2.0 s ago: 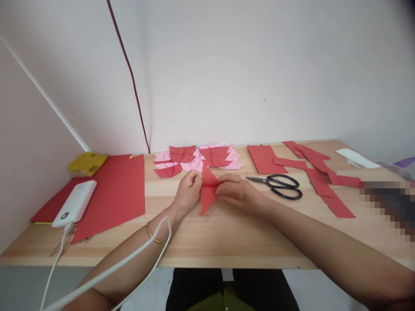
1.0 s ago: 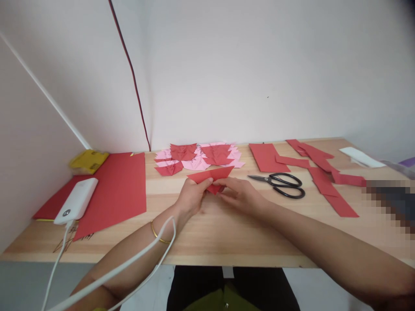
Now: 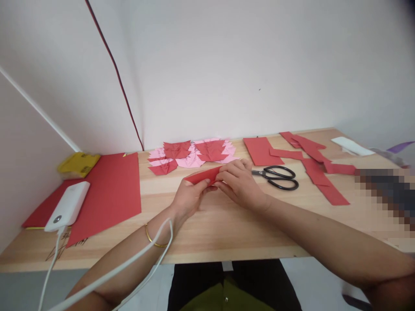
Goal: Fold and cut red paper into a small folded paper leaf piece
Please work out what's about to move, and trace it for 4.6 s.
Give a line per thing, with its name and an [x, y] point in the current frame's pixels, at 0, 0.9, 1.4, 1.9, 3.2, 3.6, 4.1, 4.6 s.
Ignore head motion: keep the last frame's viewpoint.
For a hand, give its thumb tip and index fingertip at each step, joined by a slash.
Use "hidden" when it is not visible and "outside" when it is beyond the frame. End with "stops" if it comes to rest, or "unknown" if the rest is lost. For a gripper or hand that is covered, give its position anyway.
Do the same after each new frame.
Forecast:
folded red paper piece: [207, 175] [208, 179] [208, 180] [213, 184] [214, 179] [215, 178] [217, 183] [222, 194]
left hand: [213, 180]/[214, 173] [214, 181]/[217, 181] [214, 181]/[217, 183] [216, 184]/[219, 188] [223, 192]/[220, 193] [219, 185]/[218, 184] [201, 170]/[202, 170] [218, 199]/[222, 201]

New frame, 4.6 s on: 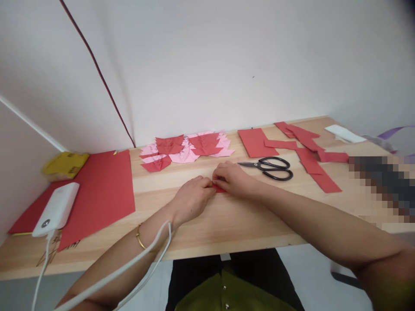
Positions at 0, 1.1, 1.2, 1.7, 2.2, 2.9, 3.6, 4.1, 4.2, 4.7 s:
folded red paper piece: [217, 188] [216, 187] [216, 187] [216, 188] [214, 188] [209, 172] [207, 169] [207, 170] [205, 169] [200, 168]
left hand: [213, 194]/[217, 195] [209, 197]/[212, 196] [209, 197]/[211, 195] [207, 201]/[210, 201] [205, 192]/[204, 187] [205, 172]/[202, 162] [205, 170]/[207, 167] [207, 172]/[207, 166] [207, 174]/[205, 167] [202, 173]/[197, 163]
right hand: [216, 181]/[216, 183] [236, 202]/[226, 198] [237, 202]/[227, 200] [237, 202]/[227, 200] [219, 177]/[215, 174] [217, 176]/[221, 173] [217, 172]/[217, 169] [215, 175]/[213, 177] [214, 177]/[213, 179] [219, 167]/[216, 165]

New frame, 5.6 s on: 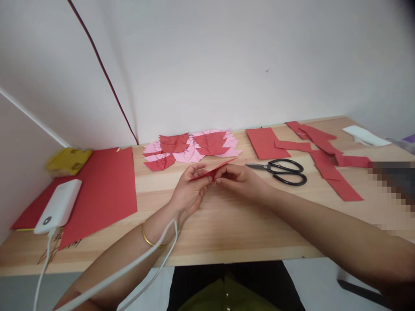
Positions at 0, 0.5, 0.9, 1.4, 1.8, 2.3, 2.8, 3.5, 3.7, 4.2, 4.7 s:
left hand: [213, 179]/[204, 166] [215, 179]/[205, 166] [215, 179]/[206, 166] [216, 180]/[208, 167] [213, 181]/[211, 169] [214, 171]/[217, 172] [218, 178]/[217, 177] [217, 177]/[216, 181] [220, 180]/[218, 184] [221, 182]/[218, 177] [221, 176]/[222, 179]
right hand: [218, 180]/[217, 182] [217, 181]/[220, 179] [217, 182]/[222, 178] [219, 181]/[223, 178] [222, 180]/[220, 181] [223, 177]/[222, 182] [223, 177]/[222, 180] [225, 179]/[223, 182] [225, 183]/[225, 186] [224, 179]/[225, 181] [223, 173]/[228, 178]

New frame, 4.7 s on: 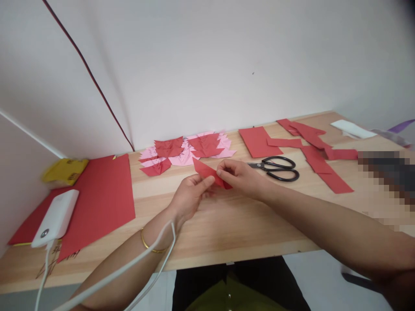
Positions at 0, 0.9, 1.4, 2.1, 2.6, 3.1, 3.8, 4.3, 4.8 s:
folded red paper piece: [211, 174] [212, 196] [219, 193] [216, 194] [213, 194] [212, 175] [213, 177] [212, 181] [211, 182]
left hand: [215, 177]/[216, 180] [209, 183]/[213, 184] [211, 199]/[215, 205] [206, 199]/[209, 202] [212, 197]/[209, 194] [206, 183]/[209, 187] [208, 180]/[210, 181] [210, 182]/[211, 184] [209, 181]/[209, 185]
right hand: [217, 174]/[222, 179] [221, 188]/[221, 192] [222, 184]/[219, 186] [229, 191]/[222, 189] [225, 191]/[223, 192] [221, 183]/[220, 181] [220, 180]/[217, 177] [219, 179]/[218, 183] [218, 180]/[217, 185]

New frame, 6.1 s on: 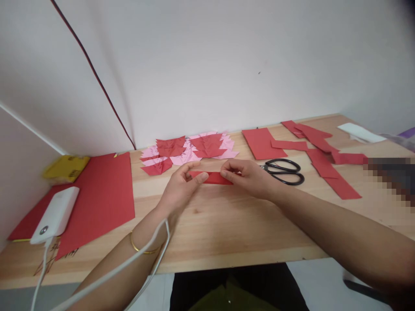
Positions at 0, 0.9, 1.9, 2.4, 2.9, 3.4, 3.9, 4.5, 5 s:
left hand: [208, 176]/[205, 167] [214, 182]/[211, 179] [214, 181]/[213, 179] [211, 178]/[211, 175] [209, 177]/[206, 165] [210, 179]/[209, 178] [213, 180]/[210, 181] [214, 179]/[211, 182] [211, 177]/[208, 183]
right hand: [222, 174]/[226, 180] [225, 177]/[219, 181] [221, 177]/[219, 174] [220, 177]/[218, 178] [227, 173]/[220, 176] [221, 173]/[218, 172] [217, 176]/[216, 184] [217, 180]/[220, 186] [216, 183]/[217, 181]

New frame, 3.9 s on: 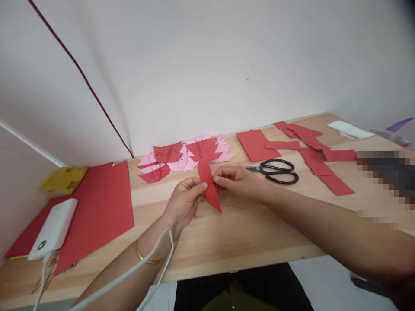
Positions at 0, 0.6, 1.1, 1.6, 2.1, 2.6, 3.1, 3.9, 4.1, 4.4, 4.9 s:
right hand: [213, 180]/[213, 188] [214, 184]/[217, 190] [212, 188]/[213, 185] [216, 187]/[217, 186] [218, 187]/[217, 191] [217, 189]/[219, 192] [218, 189]/[221, 193] [217, 189]/[220, 195] [217, 189]/[218, 194] stops

